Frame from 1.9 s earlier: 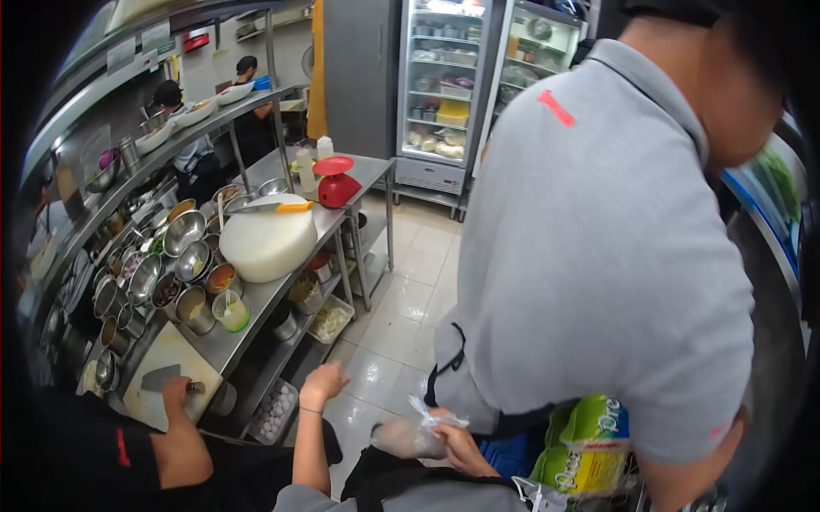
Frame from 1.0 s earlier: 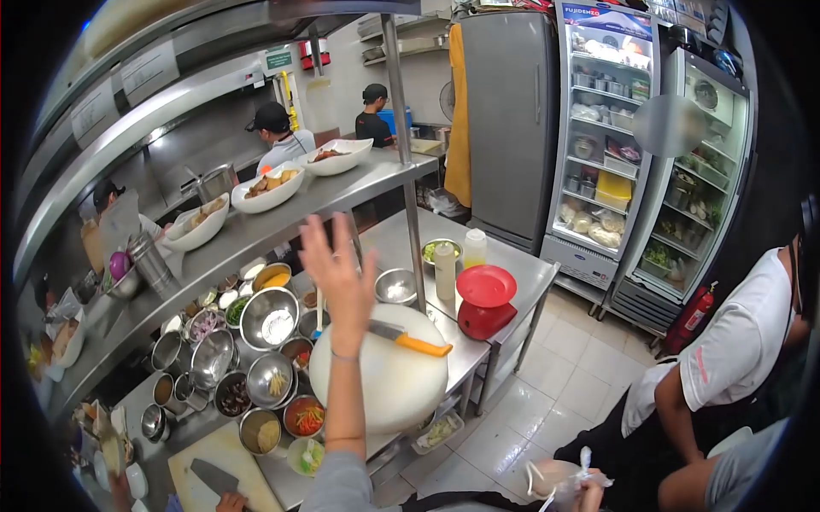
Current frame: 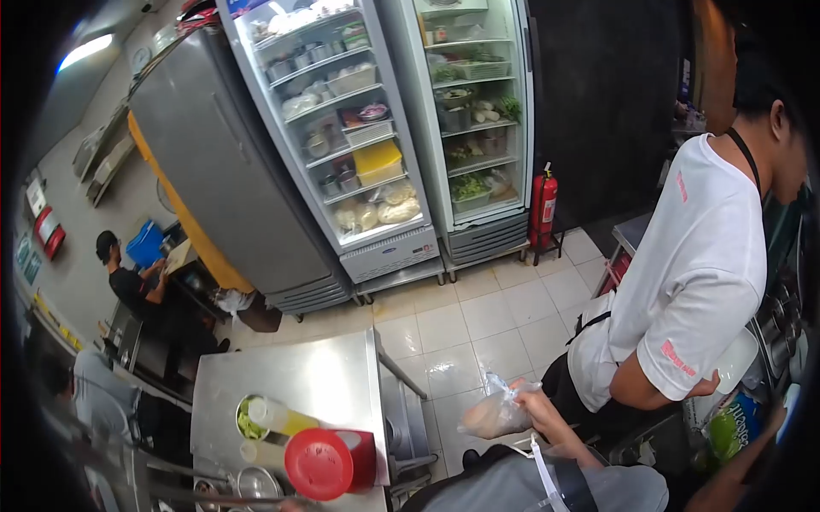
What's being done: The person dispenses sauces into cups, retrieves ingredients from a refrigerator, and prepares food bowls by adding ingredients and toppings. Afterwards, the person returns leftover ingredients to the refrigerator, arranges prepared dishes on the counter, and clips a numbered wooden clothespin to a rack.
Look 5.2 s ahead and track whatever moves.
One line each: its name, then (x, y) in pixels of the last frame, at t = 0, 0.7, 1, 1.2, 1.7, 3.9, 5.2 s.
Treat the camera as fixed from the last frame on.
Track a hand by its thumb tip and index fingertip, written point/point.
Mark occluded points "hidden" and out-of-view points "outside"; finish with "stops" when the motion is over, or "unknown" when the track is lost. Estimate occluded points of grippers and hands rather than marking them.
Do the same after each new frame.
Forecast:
knotted clear plastic bag of food: (493, 413) (541, 278) (541, 252) (537, 220) (555, 167) (433, 35) (518, 37)
glass door of the vegetable refrigerator: (474, 109) (474, 109) (474, 109) (474, 109) (474, 109) (361, 136) (514, 73)
left hand: (318, 481)/(258, 488) (476, 238)/(469, 217) (447, 194)/(439, 177) (462, 146)/(447, 126) (511, 88)/(502, 75) (524, 107)/(518, 111) unknown
right hand: (515, 389)/(509, 383) (552, 242)/(547, 234) (550, 216)/(547, 210) (547, 187)/(544, 182) (559, 138)/(556, 135) (444, 5)/(442, 5) unknown

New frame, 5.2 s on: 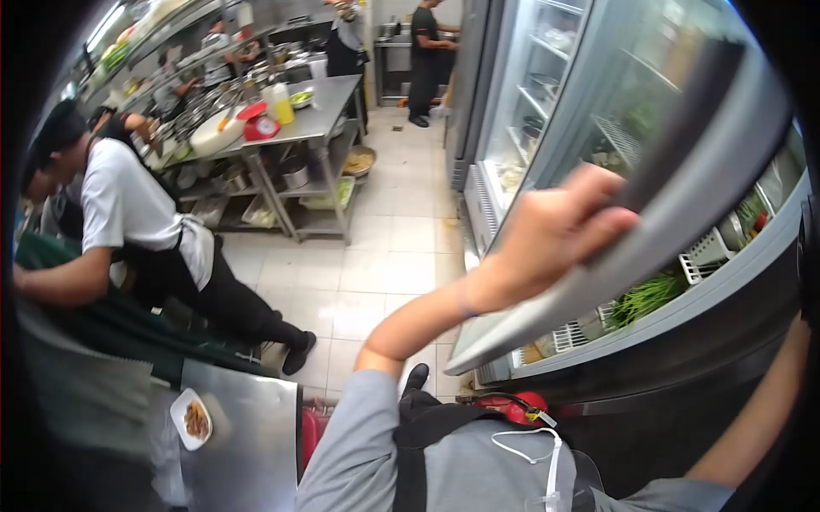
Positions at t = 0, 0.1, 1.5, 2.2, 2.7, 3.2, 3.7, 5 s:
glass door of the vegetable refrigerator: (603, 161) (615, 175) hidden hidden hidden hidden hidden hidden

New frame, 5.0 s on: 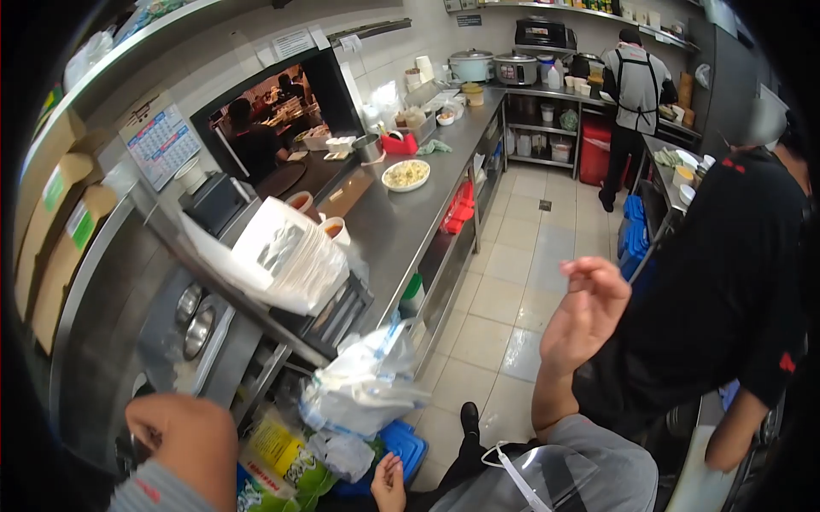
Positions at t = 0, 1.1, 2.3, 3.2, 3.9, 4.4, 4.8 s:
green cleaning cloth: (434, 147) (434, 147) (432, 140) (433, 117) (431, 129) (430, 137) (433, 138)
left hand: (396, 465)/(390, 455) (417, 177)/(428, 180) (429, 133)/(415, 135) (435, 125)/(424, 119) (346, 183)/(337, 178) (364, 196)/(361, 195) (395, 183)/(392, 184)
right hand: (582, 292)/(601, 271) (512, 123)/(511, 118) (445, 151)/(439, 149) (442, 125)/(433, 120) unknown

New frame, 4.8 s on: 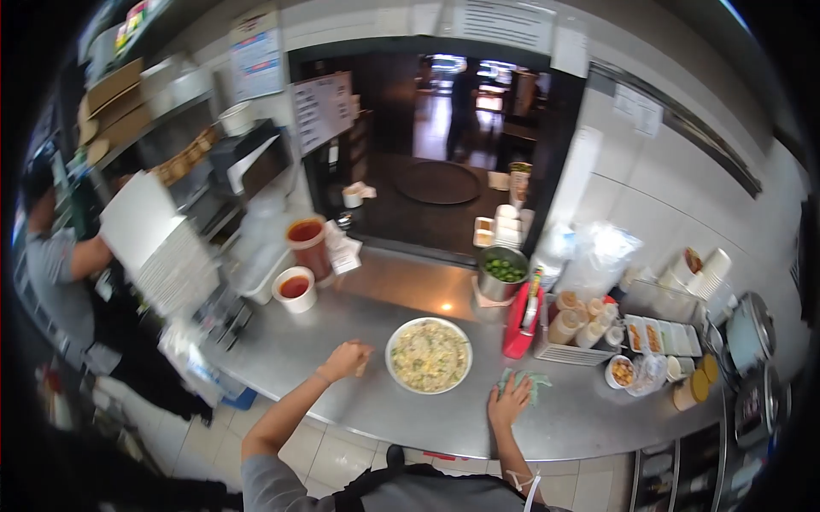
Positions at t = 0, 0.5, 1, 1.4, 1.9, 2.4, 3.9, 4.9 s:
numbered wooden clothespin: hidden (284, 267) (218, 270) (248, 294) (295, 294) (176, 193) (143, 158) (135, 167)
stack of white paper takeout boxes: (160, 246) (160, 246) (160, 246) (160, 246) (164, 251) (148, 273) (149, 266) (150, 266)
left hand: (366, 353)/(370, 347) (271, 272)/(271, 267) (204, 270)/(213, 274) (232, 306)/(236, 299) (138, 261)/(135, 264) (134, 300)/(134, 295) (132, 291)/(132, 289) (133, 292)/(133, 290)
right hand: (496, 386)/(516, 372) (497, 387)/(514, 371) (461, 327)/(471, 318) (242, 300)/(241, 292) (292, 306)/(291, 298) (172, 206)/(170, 200) (144, 165)/(144, 169) (135, 172)/(133, 178)

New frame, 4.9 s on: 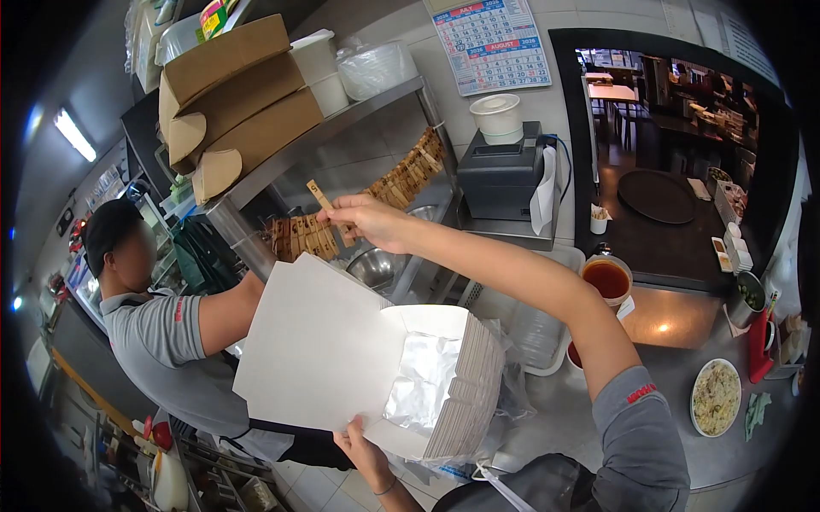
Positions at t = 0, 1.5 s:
numbered wooden clothespin: (320, 197) (346, 225)
right hand: (327, 208)/(319, 219) (350, 222)/(346, 240)

